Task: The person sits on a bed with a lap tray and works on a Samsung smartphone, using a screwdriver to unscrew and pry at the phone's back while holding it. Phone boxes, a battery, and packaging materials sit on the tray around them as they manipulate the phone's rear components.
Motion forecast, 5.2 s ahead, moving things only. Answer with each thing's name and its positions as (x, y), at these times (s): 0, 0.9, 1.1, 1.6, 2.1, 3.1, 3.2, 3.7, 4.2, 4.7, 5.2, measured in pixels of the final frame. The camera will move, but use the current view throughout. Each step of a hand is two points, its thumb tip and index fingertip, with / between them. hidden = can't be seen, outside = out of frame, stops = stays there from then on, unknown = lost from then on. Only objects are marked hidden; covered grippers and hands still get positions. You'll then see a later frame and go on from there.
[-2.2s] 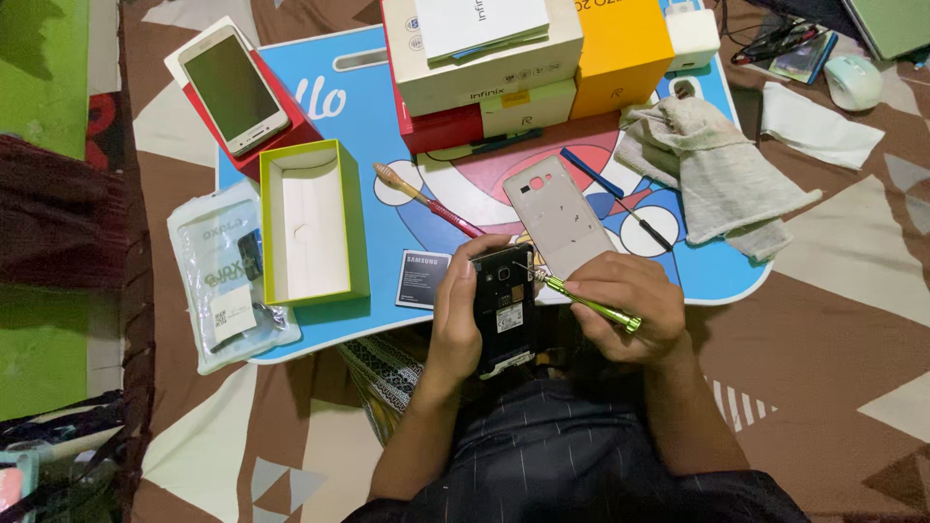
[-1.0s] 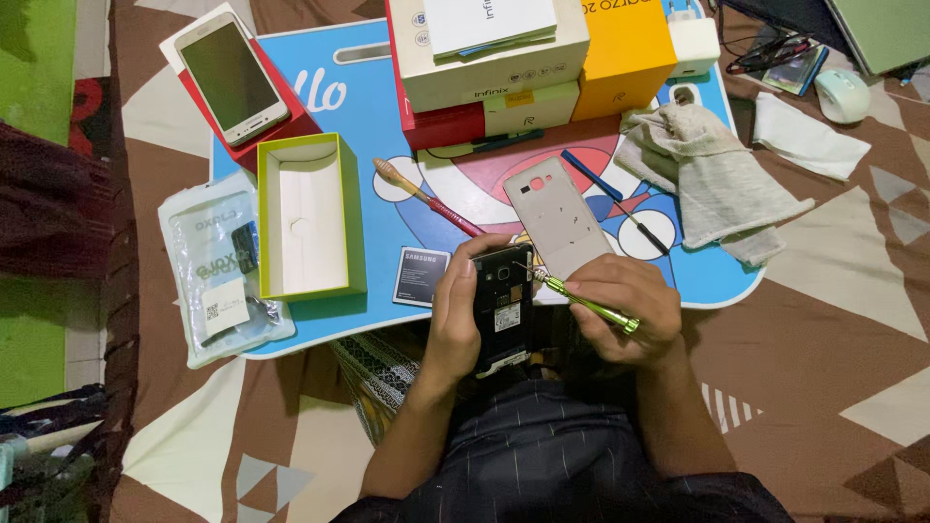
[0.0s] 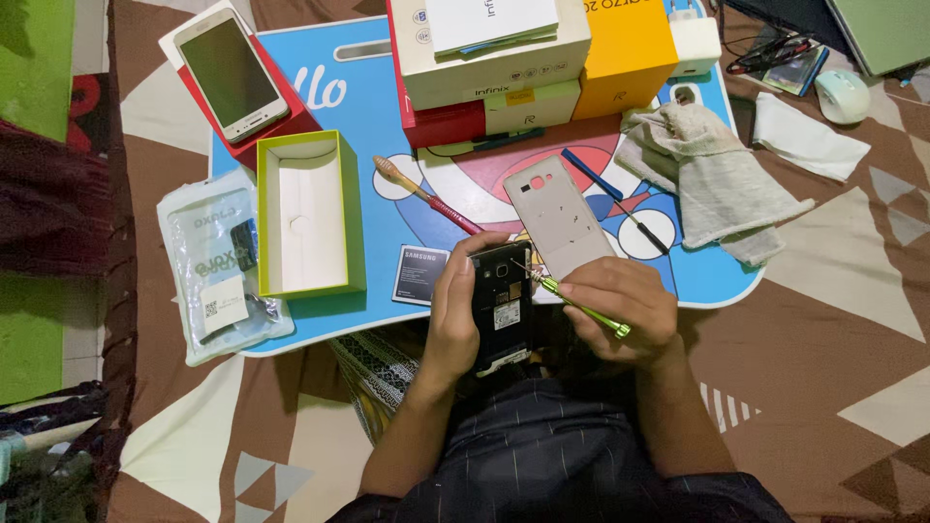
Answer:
green metallic screwdriver: (578, 304) (573, 305) (554, 291) (552, 294) (544, 295) (546, 294) (549, 296) (553, 295) (549, 272) (543, 264) (539, 259)
left hand: (465, 261)/(503, 239) (465, 261)/(501, 239) (466, 263)/(503, 243) (484, 267)/(500, 244) stops
right hand: (564, 299)/(568, 284) (560, 299)/(563, 285) (556, 304)/(558, 282) (542, 295)/(553, 283) (534, 297)/(547, 287) (534, 293)/(544, 280) (538, 294)/(547, 280) (544, 294)/(552, 282) (558, 284)/(553, 264) (567, 282)/(551, 257) (563, 275)/(546, 251)

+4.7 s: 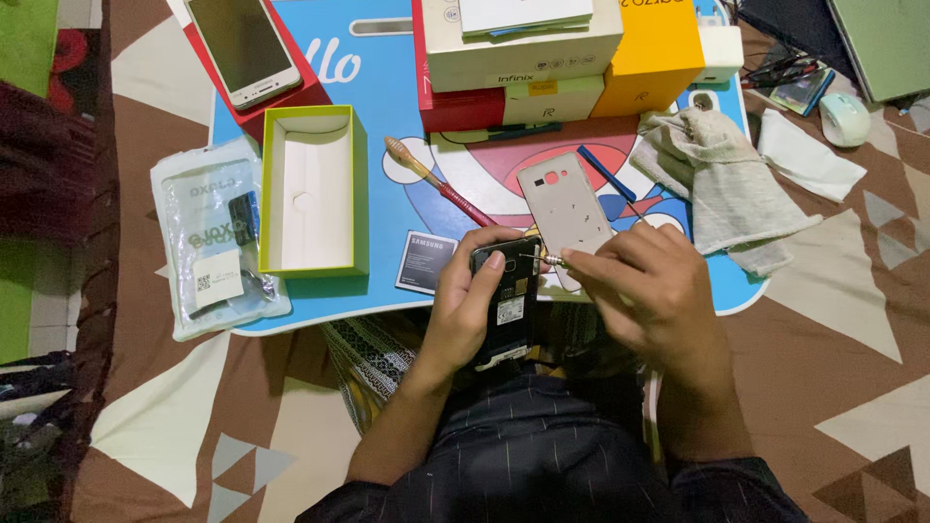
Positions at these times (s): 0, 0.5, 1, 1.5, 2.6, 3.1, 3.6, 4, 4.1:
green metallic screwdriver: (557, 260) (553, 255) (553, 254) (551, 255) (542, 284) (540, 283) (530, 286) (565, 285) (565, 282)
left hand: (500, 257)/(517, 235) (495, 256)/(514, 236) (492, 252)/(514, 233) (486, 251)/(508, 230) (484, 252)/(507, 230) (490, 255)/(512, 231) (475, 251)/(505, 227) (484, 256)/(511, 232) (486, 257)/(513, 234)
right hand: (580, 280)/(566, 254) (575, 273)/(562, 247) (571, 270)/(561, 244) (565, 270)/(557, 243) (541, 291)/(549, 273) (547, 298)/(551, 275) (531, 296)/(538, 278) (562, 292)/(570, 273) (563, 290)/(565, 269)

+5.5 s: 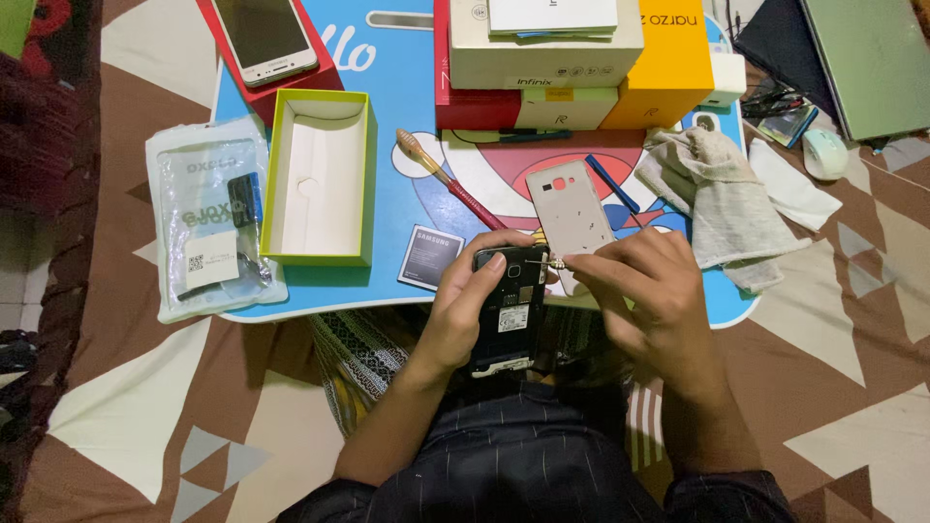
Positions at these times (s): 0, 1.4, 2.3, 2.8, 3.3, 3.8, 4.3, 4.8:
green metallic screwdriver: (559, 263) (669, 246) (678, 232) (682, 246) stops
left hand: (498, 260)/(530, 241) (495, 258)/(524, 240) (497, 261)/(526, 241) (483, 233)/(536, 227) (492, 238)/(539, 232) stops
right hand: (580, 281)/(570, 255) (669, 248)/(683, 239) (686, 252)/(696, 254) (594, 273)/(604, 265) (583, 272)/(591, 268) (580, 269)/(588, 267) (584, 265)/(593, 263) (578, 270)/(594, 252)

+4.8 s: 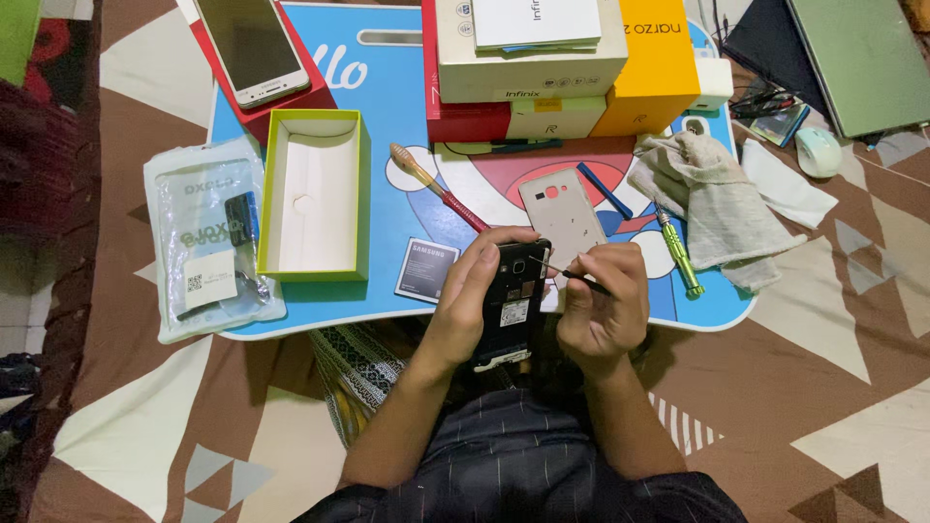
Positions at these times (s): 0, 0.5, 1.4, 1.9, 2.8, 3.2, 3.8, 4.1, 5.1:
right hand: (569, 275)/(583, 257) (580, 269)/(573, 259) (531, 257)/(539, 248) (532, 258)/(541, 248) (531, 259)/(536, 250) (544, 260)/(550, 254) (535, 254)/(538, 245) (535, 255)/(536, 240) (575, 284)/(573, 271)

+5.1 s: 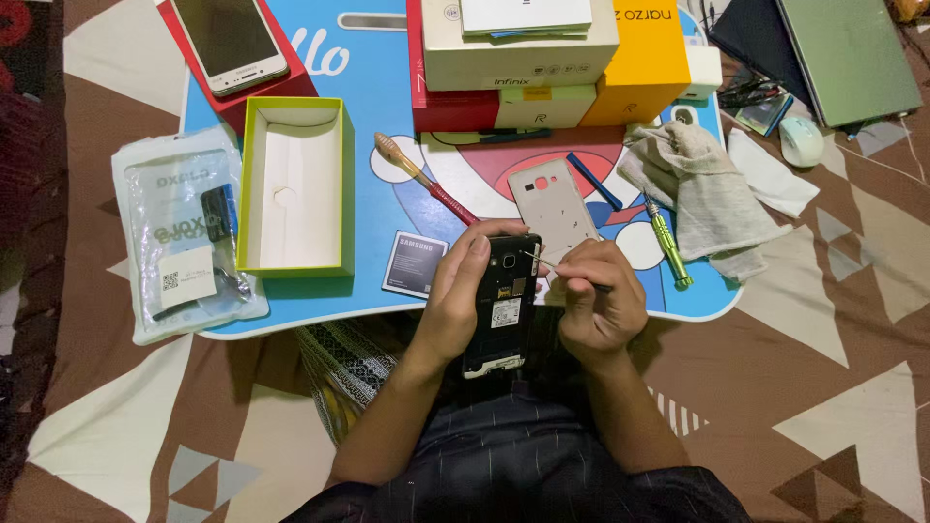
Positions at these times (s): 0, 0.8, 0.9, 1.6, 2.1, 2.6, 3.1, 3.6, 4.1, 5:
right hand: (569, 277)/(566, 263) (565, 260)/(556, 256) (563, 261)/(559, 251) (548, 259)/(573, 241) (546, 265)/(582, 242) (548, 263)/(580, 246) (557, 269)/(577, 262) (555, 269)/(577, 266) (548, 270)/(571, 267) (539, 276)/(567, 270)

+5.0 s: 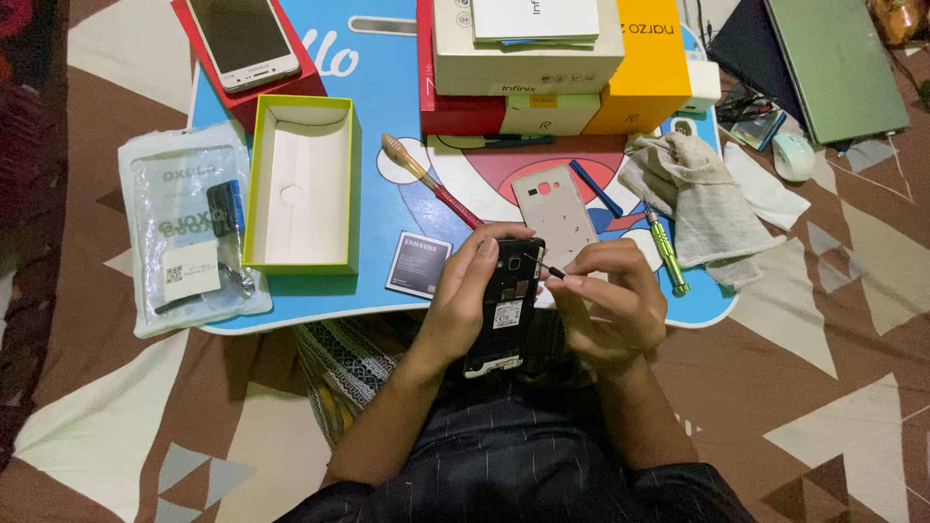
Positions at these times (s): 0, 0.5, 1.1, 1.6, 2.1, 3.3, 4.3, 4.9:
right hand: (542, 279)/(571, 273) (552, 268)/(579, 262) (560, 265)/(581, 264) (559, 264)/(581, 263) (589, 272)/(606, 269) (530, 258)/(537, 247) (526, 267)/(529, 244) (529, 260)/(536, 252)

